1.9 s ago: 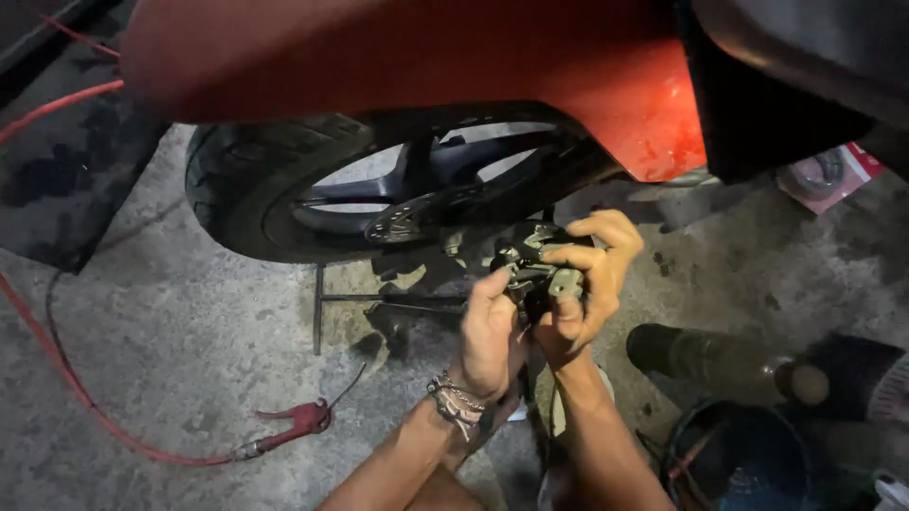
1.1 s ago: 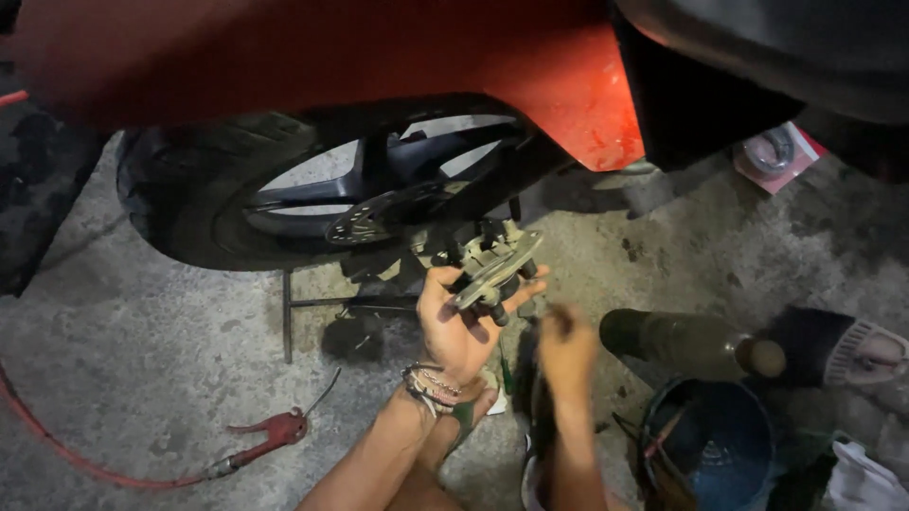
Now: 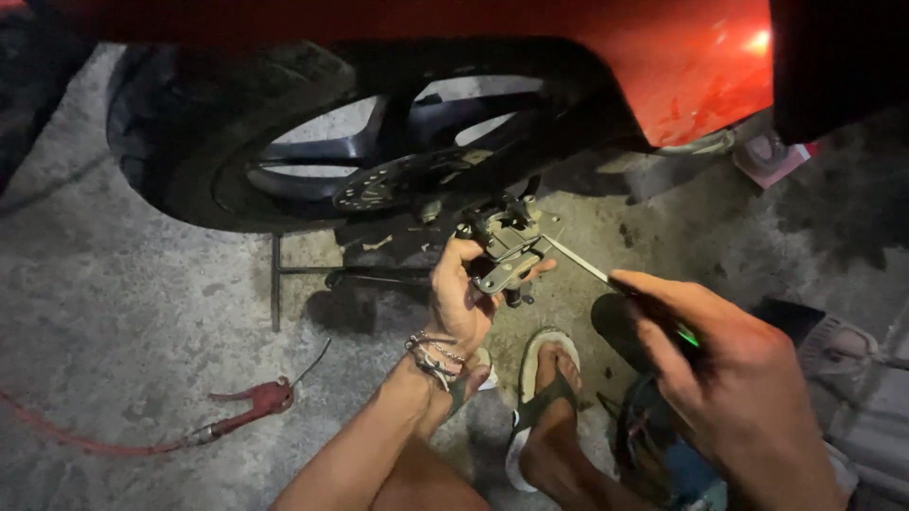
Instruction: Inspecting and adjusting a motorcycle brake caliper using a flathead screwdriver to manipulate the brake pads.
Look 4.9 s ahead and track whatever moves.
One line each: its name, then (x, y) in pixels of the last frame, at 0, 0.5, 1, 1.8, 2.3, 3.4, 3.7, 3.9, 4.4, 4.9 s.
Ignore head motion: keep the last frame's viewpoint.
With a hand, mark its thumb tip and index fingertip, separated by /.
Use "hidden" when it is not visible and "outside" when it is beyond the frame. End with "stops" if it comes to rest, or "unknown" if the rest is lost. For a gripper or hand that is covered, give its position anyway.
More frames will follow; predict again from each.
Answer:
green-handled flathead screwdriver: (625, 290) (545, 247) (513, 251) (453, 241) (459, 271) (468, 306) hidden hidden hidden hidden
left hand: (482, 244)/(518, 257) (482, 242)/(522, 225) (475, 249)/(480, 252) (480, 244)/(486, 239) (479, 241)/(473, 252) (483, 236)/(489, 245) (482, 240)/(490, 257) (481, 256)/(479, 278) (479, 232)/(492, 219) (477, 216)/(492, 203)
right hand: (639, 326)/(617, 282) (594, 306)/(586, 262) (575, 303)/(562, 258) (560, 266)/(541, 243) (551, 279)/(538, 244) (550, 295)/(522, 253) (550, 292)/(528, 259) (536, 300)/(512, 264) (537, 296)/(512, 266) (529, 309)/(510, 269)

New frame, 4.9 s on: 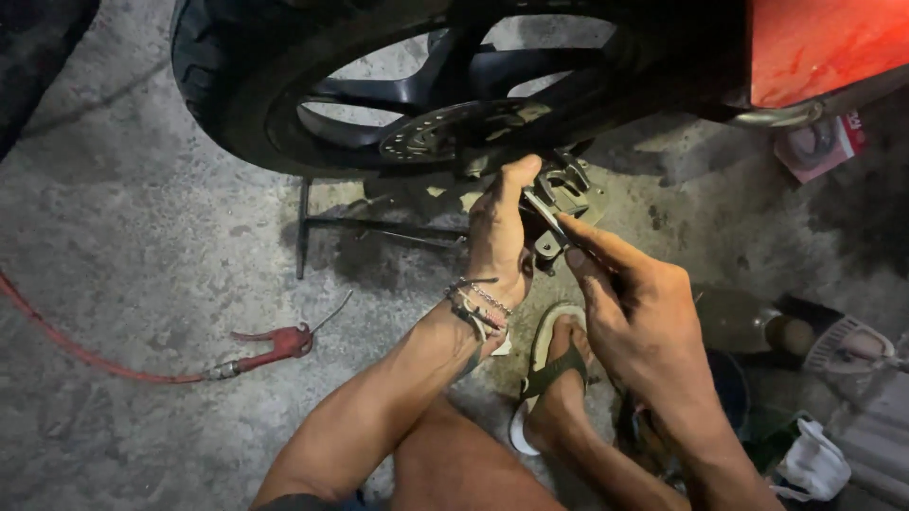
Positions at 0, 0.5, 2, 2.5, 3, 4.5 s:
green-handled flathead screwdriver: (571, 243) (614, 237) (635, 231) (584, 251) (592, 252) (612, 257)
left hand: (528, 166)/(540, 156) (533, 155)/(540, 148) (498, 184)/(499, 194) (505, 193)/(493, 217) (524, 264)/(462, 189) (526, 244)/(549, 248)
right hand: (575, 262)/(558, 221) (637, 282)/(590, 213) (590, 267)/(570, 169) (565, 204)/(561, 174) (561, 211)/(567, 178) (552, 226)/(578, 186)

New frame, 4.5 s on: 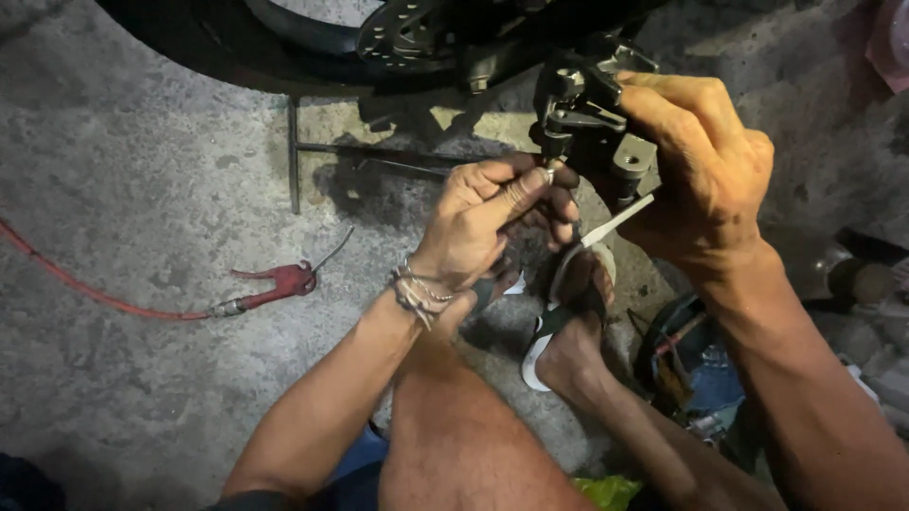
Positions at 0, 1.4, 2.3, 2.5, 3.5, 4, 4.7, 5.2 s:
metal brake caliper: (591, 121) (601, 131) (595, 121) (592, 124) (592, 136) (580, 132) (565, 127) (564, 121)
green-handled flathead screwdriver: (656, 196) (672, 209) (679, 171) (682, 177) (693, 185) (667, 162) (647, 157) (691, 163)
left hand: (543, 179)/(573, 183) (540, 171)/(557, 80) (547, 152)/(562, 77) (547, 155)/(566, 86) (537, 160)/(558, 80) (550, 151)/(553, 82) (555, 139)/(558, 75) (547, 122)/(558, 50)
right hand: (577, 153)/(617, 96) (603, 161)/(623, 122) (651, 152)/(618, 104) (669, 190)/(638, 95) (587, 180)/(730, 23) (571, 184)/(659, 30) (597, 132)/(624, 110) (611, 183)/(665, 65)

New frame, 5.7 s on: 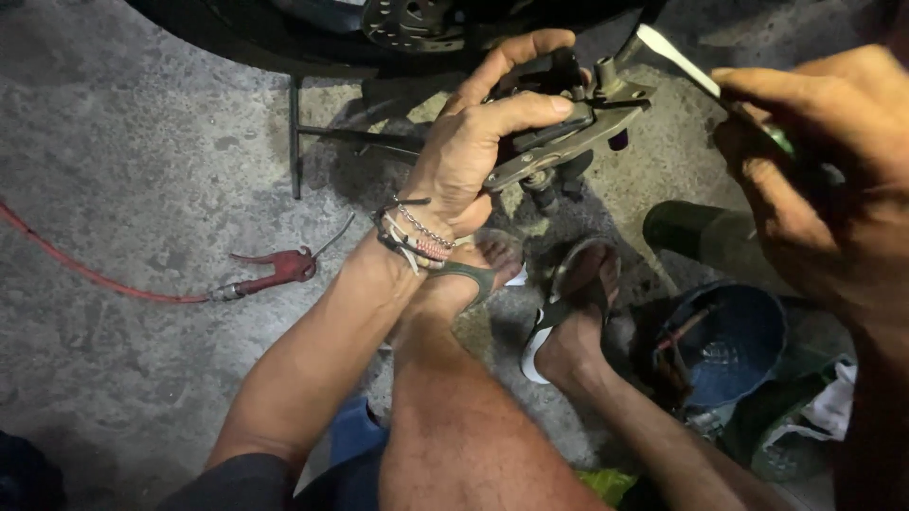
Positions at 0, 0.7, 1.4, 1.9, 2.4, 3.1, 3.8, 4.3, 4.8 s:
metal brake caliper: (568, 121) (568, 133) (574, 134) (575, 137) (585, 148) (608, 157) (626, 163) (613, 157) (610, 155)
green-handled flathead screwdriver: (733, 102) (697, 99) (671, 71) (673, 76) (671, 107) (696, 91) (778, 170) (684, 174) (710, 196)
left hand: (565, 106)/(570, 42) (578, 128)/(578, 58) (585, 135)/(576, 62) (585, 133)/(589, 65) (580, 161)/(600, 81) (598, 156)/(589, 115) (609, 140)/(614, 51) (606, 78)/(572, 42) (607, 81)/(568, 42)
right hand: (738, 127)/(728, 77) (634, 103)/(647, 88) (618, 104)/(642, 89) (617, 102)/(618, 100) (597, 150)/(614, 127) (675, 110)/(663, 91) (715, 200)/(789, 179) (641, 163)/(734, 190) (644, 182)/(664, 167)

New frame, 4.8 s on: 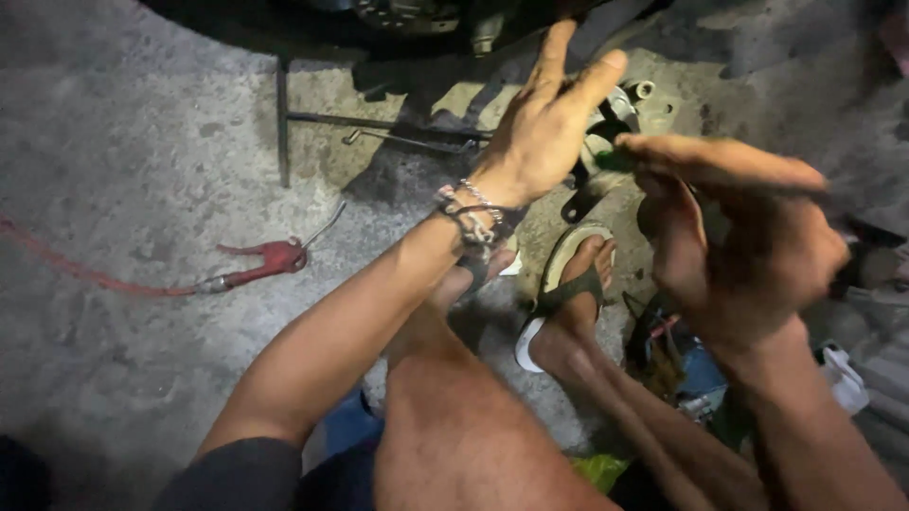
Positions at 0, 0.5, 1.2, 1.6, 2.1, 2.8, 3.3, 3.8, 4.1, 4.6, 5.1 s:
metal brake caliper: (611, 139) (646, 141) (665, 135) (662, 118) (662, 114) (665, 119) (650, 108) (651, 110) (647, 114) (647, 137) (641, 128)
green-handled flathead screwdriver: (717, 177) (787, 225) (652, 214) (636, 213) (636, 237) (640, 226) (659, 224) (652, 196) (653, 221) (784, 146) (765, 150)
left hand: (611, 60)/(568, 21) (651, 45)/(663, 30) (675, 132)/(678, 92) (657, 96)/(683, 90) (654, 101)/(674, 92) (660, 100)/(656, 87) (637, 91)/(644, 94) (642, 89)/(643, 106) (629, 96)/(634, 99) (638, 137)/(661, 91) (636, 134)/(646, 61)
right hand: (649, 164)/(671, 148) (770, 227)/(768, 227) (608, 198)/(616, 218) (634, 180)/(601, 222) (597, 188)/(642, 172) (607, 175)/(661, 152) (623, 183)/(619, 221) (610, 188)/(623, 234) (622, 195)/(614, 227) (722, 119)/(704, 91) (660, 135)/(683, 123)

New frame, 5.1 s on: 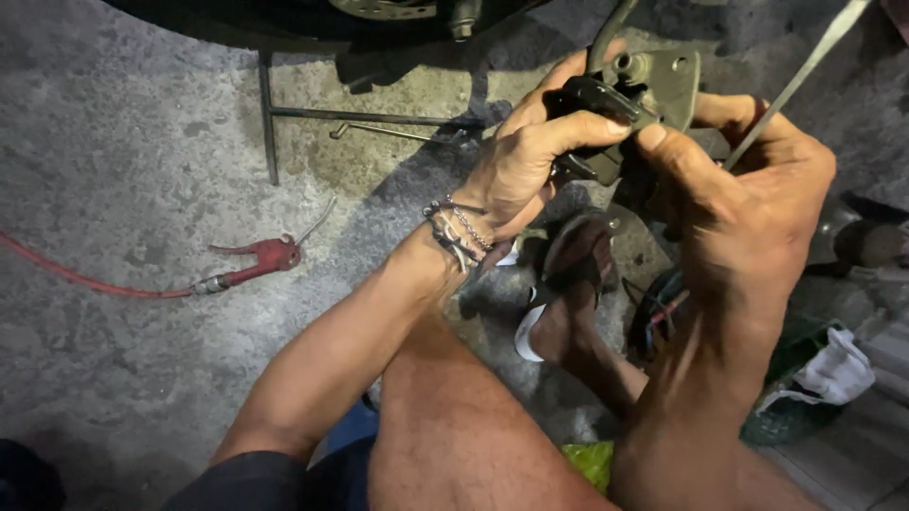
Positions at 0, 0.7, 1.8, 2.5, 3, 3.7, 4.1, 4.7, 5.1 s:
metal brake caliper: (625, 116) (616, 113) (622, 114) (613, 115) (609, 125) (600, 113) (605, 109) (616, 104) (617, 108)
green-handled flathead screwdriver: (753, 135) (734, 129) (711, 133) (687, 134) (701, 152) (689, 144) (685, 123) (689, 140) (678, 133)
left hand: (619, 123)/(628, 45) (609, 120)/(611, 43) (618, 142)/(616, 48) (607, 129)/(588, 41) (591, 124)/(612, 51) (585, 110)/(602, 76) (593, 117)/(590, 41) (609, 107)/(599, 34) (601, 117)/(598, 43)
right hand: (643, 123)/(667, 110) (637, 114)/(660, 114) (625, 129)/(652, 123) (619, 127)/(650, 133) (615, 145)/(641, 120) (613, 134)/(625, 105) (614, 120)/(643, 130) (616, 126)/(642, 113) (595, 137)/(621, 125)

